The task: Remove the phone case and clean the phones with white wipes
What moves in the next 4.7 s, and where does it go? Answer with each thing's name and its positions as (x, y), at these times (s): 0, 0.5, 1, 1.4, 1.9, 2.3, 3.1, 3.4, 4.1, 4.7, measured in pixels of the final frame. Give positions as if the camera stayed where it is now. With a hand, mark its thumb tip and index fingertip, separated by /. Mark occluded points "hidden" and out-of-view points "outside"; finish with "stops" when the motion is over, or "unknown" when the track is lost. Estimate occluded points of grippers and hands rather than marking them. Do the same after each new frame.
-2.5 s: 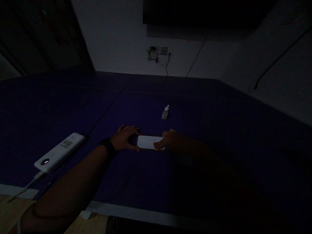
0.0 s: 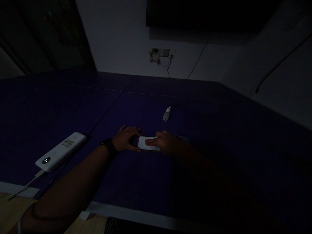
white wipe: (151, 142) (152, 143) (148, 143) (145, 143) (145, 139) (145, 138) (148, 138) (149, 140) (154, 141) (159, 139)

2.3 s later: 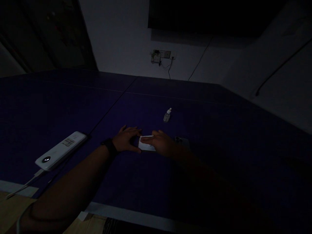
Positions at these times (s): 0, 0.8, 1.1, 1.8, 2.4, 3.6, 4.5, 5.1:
white phone case: (154, 144) (153, 145) (153, 145) (153, 145) (154, 145) (155, 145) (155, 156) (155, 154)
white wipe: (146, 139) (148, 139) (149, 141) (155, 142) (159, 141) (166, 143) (160, 140) (158, 145)
left hand: (141, 153)/(143, 138) (141, 153)/(142, 138) (141, 153)/(143, 138) (141, 155)/(143, 138) (141, 154)/(142, 138) (141, 156)/(142, 138) (148, 178)/(153, 137) (151, 180)/(152, 135)
right hand: (151, 145)/(140, 144) (154, 144)/(142, 144) (155, 145)/(144, 143) (160, 146)/(149, 146) (163, 145)/(153, 145) (172, 145)/(165, 147) (166, 145)/(156, 144) (161, 156)/(154, 148)

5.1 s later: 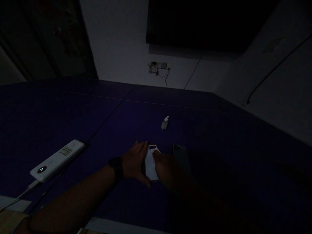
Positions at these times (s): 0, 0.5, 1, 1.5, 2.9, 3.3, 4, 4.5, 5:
white wipe: (156, 153) (157, 159) (157, 161) (156, 156) (157, 155) (156, 156) (157, 161) (157, 160) (157, 155)
right hand: (160, 164)/(152, 156) (160, 169)/(153, 160) (160, 172)/(153, 162) (160, 170)/(153, 162) (159, 164)/(151, 158) (159, 166)/(151, 160) (160, 168)/(152, 163) (159, 168)/(152, 163) (160, 164)/(153, 160)

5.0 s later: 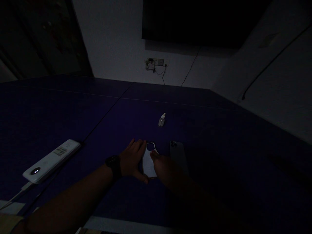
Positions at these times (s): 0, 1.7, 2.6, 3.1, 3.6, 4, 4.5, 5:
white wipe: (154, 153) (154, 156) (157, 169) (155, 168) (155, 167) (153, 162) (151, 159) (150, 155)
right hand: (156, 162)/(150, 158) (158, 168)/(150, 163) (163, 178)/(153, 176) (159, 178)/(151, 181) (156, 176)/(149, 177) (153, 170)/(148, 170) (152, 167)/(146, 166) (151, 163)/(146, 164)

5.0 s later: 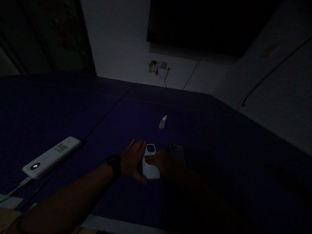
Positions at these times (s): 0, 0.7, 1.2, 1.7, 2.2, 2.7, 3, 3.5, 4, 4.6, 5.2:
white phone case: (151, 161) (151, 161) (150, 161) (151, 161) (150, 162) (151, 162) (150, 161) (151, 162) (148, 167) (149, 154) (150, 154)
white wipe: (150, 157) (150, 156) (147, 154) (147, 154) (148, 153) (147, 153) (146, 145) (146, 145) (141, 157) (159, 153) (158, 148)
left hand: (147, 186)/(149, 145) (147, 185)/(147, 144) (147, 186)/(146, 145) (147, 187)/(146, 145) (146, 187)/(147, 145) (146, 187)/(147, 145) (146, 187)/(147, 144) (146, 187)/(147, 146) (139, 177)/(143, 153) (137, 168)/(138, 148) (138, 168)/(139, 148)
right hand: (151, 164)/(145, 166) (154, 164)/(145, 164) (153, 161)/(144, 163) (150, 161)/(143, 163) (149, 161)/(143, 157) (147, 158)/(144, 159) (146, 152)/(143, 151) (146, 152)/(142, 149) (150, 158)/(139, 159) (164, 158)/(156, 154) (159, 151)/(156, 153)

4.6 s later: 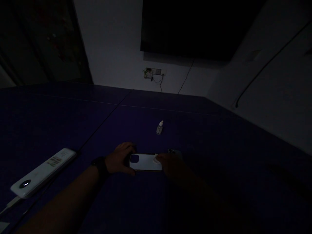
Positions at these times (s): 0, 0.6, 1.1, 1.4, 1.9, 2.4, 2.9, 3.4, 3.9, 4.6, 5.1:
white wipe: (157, 159) (156, 155) (156, 154) (159, 156) (159, 153) (152, 153) (151, 154) (151, 156) (154, 155) (147, 156) (152, 155)
left hand: (135, 177)/(135, 156) (136, 177)/(136, 155) (136, 177)/(137, 155) (135, 177)/(138, 152) (136, 176)/(138, 150) (136, 175)/(138, 151) (135, 175)/(138, 150) (135, 176)/(138, 153) (136, 176)/(138, 152) (136, 177)/(137, 154) (136, 177)/(136, 157)
right hand: (163, 164)/(154, 161) (157, 158)/(155, 159) (157, 157)/(156, 159) (159, 158)/(159, 161) (159, 155)/(158, 159) (153, 157)/(152, 158) (152, 157)/(151, 160) (155, 161)/(148, 160) (156, 159)/(149, 159) (152, 161)/(143, 159) (154, 161)/(146, 159)

